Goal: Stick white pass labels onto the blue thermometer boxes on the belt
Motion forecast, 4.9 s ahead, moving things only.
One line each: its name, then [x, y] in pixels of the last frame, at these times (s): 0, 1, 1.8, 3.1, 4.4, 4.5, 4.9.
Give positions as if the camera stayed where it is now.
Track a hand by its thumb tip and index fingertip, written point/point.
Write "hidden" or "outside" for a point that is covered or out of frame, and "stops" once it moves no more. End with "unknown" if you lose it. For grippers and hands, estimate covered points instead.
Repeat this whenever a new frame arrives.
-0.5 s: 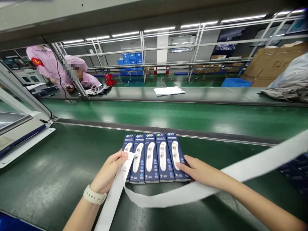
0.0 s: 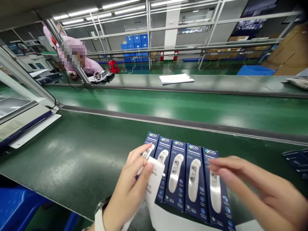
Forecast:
white QC pass label strip: [153, 183] [154, 171] [154, 163] [145, 152] [162, 155] [162, 154] [163, 157]
left hand: [150, 164]/[153, 175] [149, 154]/[154, 158] [149, 145]/[153, 152] [146, 132]/[149, 140] [162, 138]/[163, 148] [162, 137]/[161, 148] [162, 139]/[159, 150]
right hand: [214, 176]/[206, 164] [156, 156]/[159, 164] [154, 145]/[161, 156] [154, 138]/[152, 136] [170, 139]/[174, 147] [173, 139]/[175, 144] [177, 146]/[168, 139]

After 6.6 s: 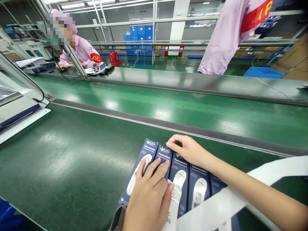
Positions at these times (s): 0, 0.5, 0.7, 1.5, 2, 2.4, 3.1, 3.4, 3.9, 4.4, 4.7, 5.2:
white QC pass label strip: [173, 210] [174, 210] [174, 210] [175, 206] [185, 219] [187, 219] [186, 219] [187, 219] [191, 223] stops
left hand: [168, 185]/[170, 195] [168, 184]/[169, 196] [168, 185]/[169, 196] [170, 178]/[176, 188] [179, 184]/[184, 199] [184, 190]/[194, 193] [180, 190]/[191, 187] [182, 189]/[182, 201] [187, 196]/[177, 212] [185, 197]/[177, 211] stops
right hand: [168, 142]/[168, 148] [165, 150]/[167, 133] [169, 155]/[160, 146] [186, 182]/[182, 177] [192, 200]/[194, 204] [192, 195]/[189, 190] [192, 190]/[188, 187] [198, 189]/[196, 194] [188, 151]/[188, 154] [182, 151]/[183, 153] [184, 150]/[183, 139] [183, 163]/[178, 151]

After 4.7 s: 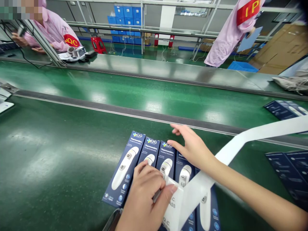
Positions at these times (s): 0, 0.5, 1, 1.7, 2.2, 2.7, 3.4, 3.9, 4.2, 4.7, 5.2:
white QC pass label strip: [175, 205] [175, 207] [177, 204] [188, 219] [189, 211] [189, 217] [188, 211] [188, 209] [185, 209] [202, 219] [202, 215]
left hand: [171, 186]/[163, 200] [170, 184]/[162, 200] [170, 181]/[169, 198] [180, 185]/[184, 200] [182, 185]/[178, 203] [185, 186]/[175, 203] [182, 183]/[173, 199] [182, 183]/[174, 200] [180, 179]/[173, 197] [191, 197]/[201, 191] [196, 198]/[193, 213]
right hand: [171, 140]/[170, 130] [170, 153]/[165, 142] [187, 185]/[181, 171] [189, 192]/[194, 201] [196, 177]/[193, 184] [191, 142]/[190, 148] [185, 146]/[183, 145] [186, 155]/[180, 148] [198, 154]/[190, 144] [206, 197]/[201, 193] [207, 195]/[206, 197]

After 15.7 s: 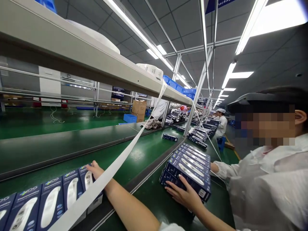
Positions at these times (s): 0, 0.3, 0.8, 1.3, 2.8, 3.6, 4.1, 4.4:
row of seven blue thermometer boxes: [31, 209] [31, 205] outside hidden hidden hidden hidden hidden
right hand: [172, 195]/[160, 191] [158, 199]/[146, 193] unknown

